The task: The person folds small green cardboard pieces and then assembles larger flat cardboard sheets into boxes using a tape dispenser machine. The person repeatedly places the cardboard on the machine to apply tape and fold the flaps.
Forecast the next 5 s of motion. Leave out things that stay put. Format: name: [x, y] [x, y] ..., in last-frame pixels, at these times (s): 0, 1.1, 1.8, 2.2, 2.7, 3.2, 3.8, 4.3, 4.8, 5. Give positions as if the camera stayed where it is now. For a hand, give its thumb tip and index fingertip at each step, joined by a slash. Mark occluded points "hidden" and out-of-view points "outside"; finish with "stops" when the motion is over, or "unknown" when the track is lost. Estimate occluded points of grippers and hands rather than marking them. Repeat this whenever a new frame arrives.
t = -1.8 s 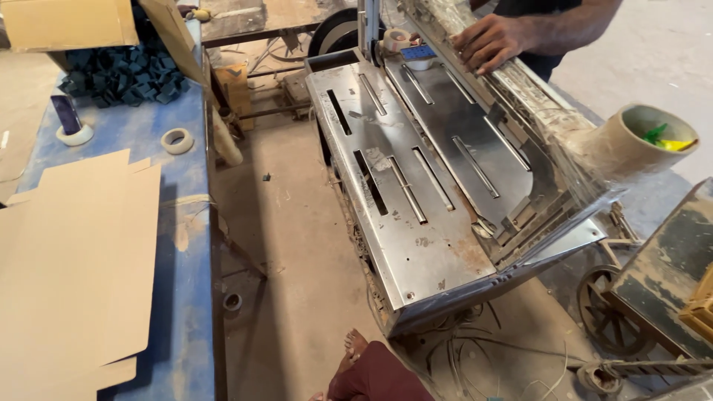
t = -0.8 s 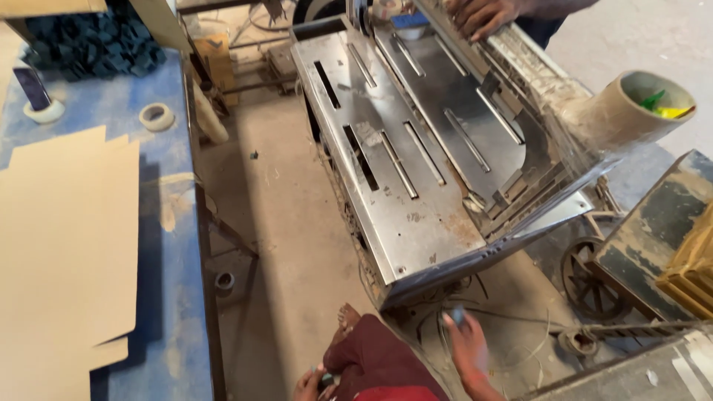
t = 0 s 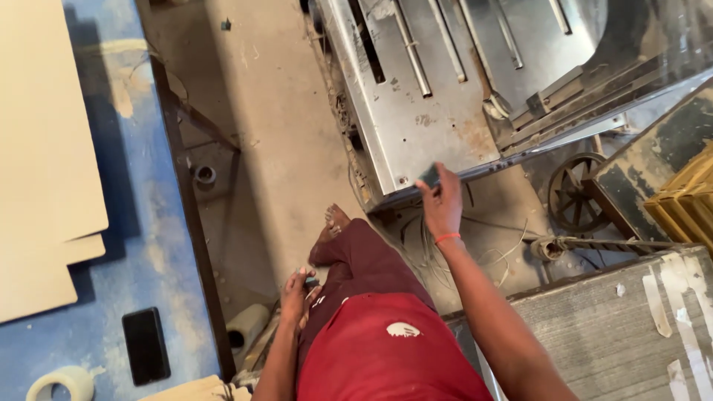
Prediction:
small green angled piece: [311, 284] [341, 239] [376, 264] [384, 275] [383, 282] [382, 287] [383, 287] [386, 290] [384, 281] [384, 283]
small green angled piece: [430, 176] [403, 214] [442, 272] [444, 269] [445, 268] [443, 271] [444, 272] [438, 274] [435, 276] [435, 282]
left hand: [301, 270]/[306, 271] [314, 243]/[348, 209] [360, 291]/[372, 229] [377, 316]/[372, 240] [375, 318]/[370, 247] [378, 323]/[371, 250] [374, 320]/[372, 247] [379, 330]/[381, 249] [368, 304]/[383, 238] [359, 304]/[383, 240]
right hand: [420, 182]/[439, 163] [413, 219]/[394, 204] [435, 282]/[418, 245] [416, 280]/[415, 245] [423, 282]/[413, 252] [421, 287]/[413, 265] [420, 291]/[417, 268] [423, 277]/[408, 274] [414, 281]/[386, 256] [407, 282]/[401, 267]

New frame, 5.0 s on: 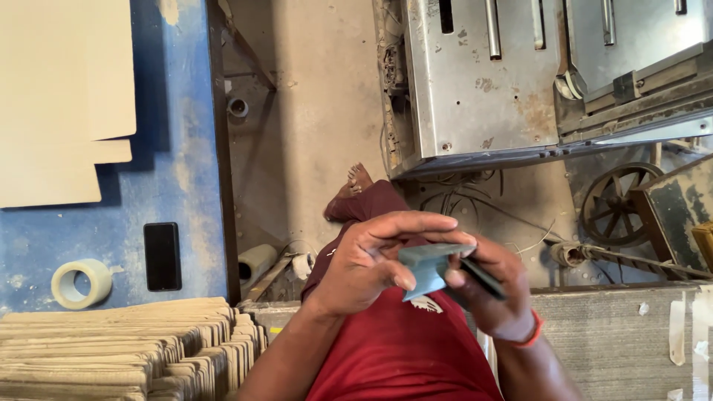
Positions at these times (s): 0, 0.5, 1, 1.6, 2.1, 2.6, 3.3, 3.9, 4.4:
small green angled piece: [430, 267] [430, 260] [435, 283] [417, 238] [378, 206] [412, 235] [415, 243] [380, 222] [423, 253]
small green angled piece: [480, 278] [481, 295] [485, 272] [468, 272] [461, 284] [483, 258] [461, 261] [463, 280] [475, 268]
left hand: [409, 289]/[445, 225] [396, 252]/[438, 229] [427, 354]/[434, 214] [415, 230]/[430, 213] [375, 188]/[381, 173] [403, 216]/[417, 203] [407, 231]/[426, 218] [375, 208]/[372, 190] [437, 249]/[435, 236]
right hand: [451, 271]/[444, 253] [448, 275]/[457, 269] [461, 261]/[458, 256] [442, 254]/[448, 251] [438, 267]/[435, 263] [454, 249]/[463, 240] [436, 240]/[439, 239] [428, 275]/[434, 268] [441, 257]/[454, 248]

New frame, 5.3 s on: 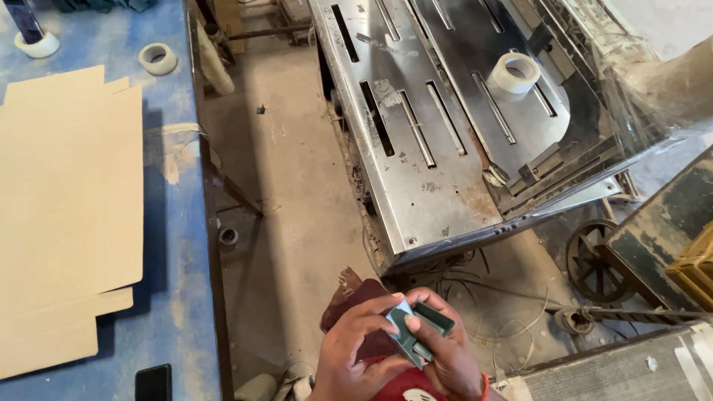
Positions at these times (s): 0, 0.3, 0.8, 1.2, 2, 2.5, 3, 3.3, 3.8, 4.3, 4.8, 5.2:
small green angled piece: [407, 332] [409, 331] [404, 321] [404, 319] [398, 346] [396, 353] [388, 346] [391, 349] [398, 352] [397, 348] [393, 345] [391, 340]
small green angled piece: [433, 317] [435, 319] [431, 315] [431, 315] [432, 323] [429, 334] [425, 339] [428, 339] [429, 340] [424, 337] [414, 335] [416, 327]
left hand: [418, 361]/[392, 327] [421, 354]/[395, 331] [415, 350]/[388, 315] [415, 346]/[386, 314] [385, 334]/[384, 319] [383, 334]/[372, 329] [374, 330]/[367, 322] [371, 333]/[368, 327] [376, 336]/[370, 330] [372, 334]/[371, 321] [372, 331]/[369, 307] [369, 325]/[357, 291]
right hand: [409, 320]/[409, 306] [408, 321]/[412, 303] [402, 316]/[410, 301] [403, 314]/[409, 303] [404, 329]/[409, 315] [397, 335]/[405, 320] [395, 335]/[400, 323] [397, 336]/[402, 323] [400, 339]/[402, 325] [398, 338]/[400, 322] [399, 336]/[394, 317] [391, 328]/[397, 312]

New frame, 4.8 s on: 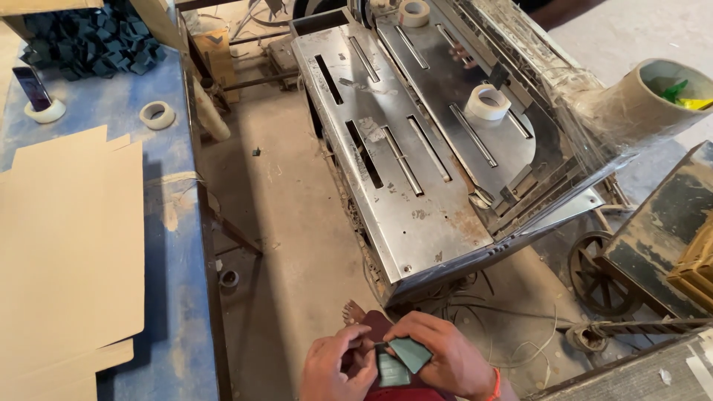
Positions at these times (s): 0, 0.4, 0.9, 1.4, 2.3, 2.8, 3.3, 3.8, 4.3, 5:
small green angled piece: [411, 353] [412, 345] [415, 340] [409, 345] [405, 350] [414, 349] [415, 348] [414, 350] [417, 346] [433, 337]
left hand: [372, 355]/[366, 330] [368, 349]/[353, 316] [363, 354]/[356, 323] [367, 359]/[362, 332] [364, 361]/[349, 330] [350, 345]/[341, 322] [374, 354]/[368, 350] [374, 352]/[366, 353] [380, 358]/[372, 362] [381, 344]/[371, 339]
right hand: [396, 355]/[389, 337] [388, 348]/[393, 332] [392, 350]/[393, 343] [390, 355]/[387, 353] [384, 359]/[381, 356] [389, 355]/[390, 349] [389, 357]/[393, 348] [390, 358]/[394, 350] [393, 358]/[398, 349] [407, 344]/[409, 335]

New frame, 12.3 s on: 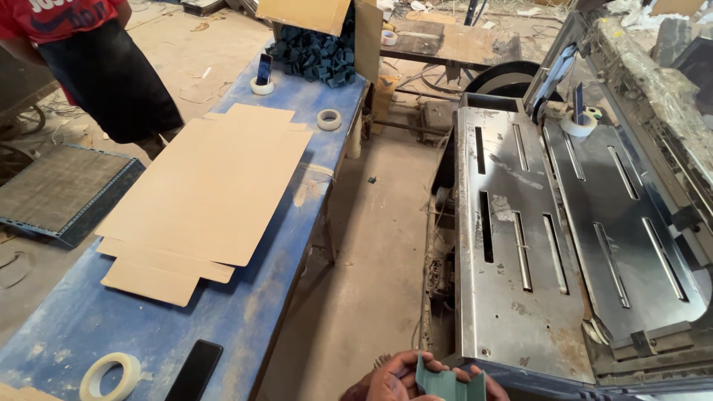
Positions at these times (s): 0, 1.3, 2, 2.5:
small green angled piece: [436, 382] [434, 367] [431, 370] [433, 376]
small green angled piece: [471, 389] [484, 385] [480, 388] [485, 396]
left hand: [430, 394]/[425, 358] [441, 399]/[425, 330] outside/[425, 335] outside/[427, 341]
right hand: [483, 386]/[473, 367] outside/[499, 356] outside/[493, 360] outside/[499, 369]

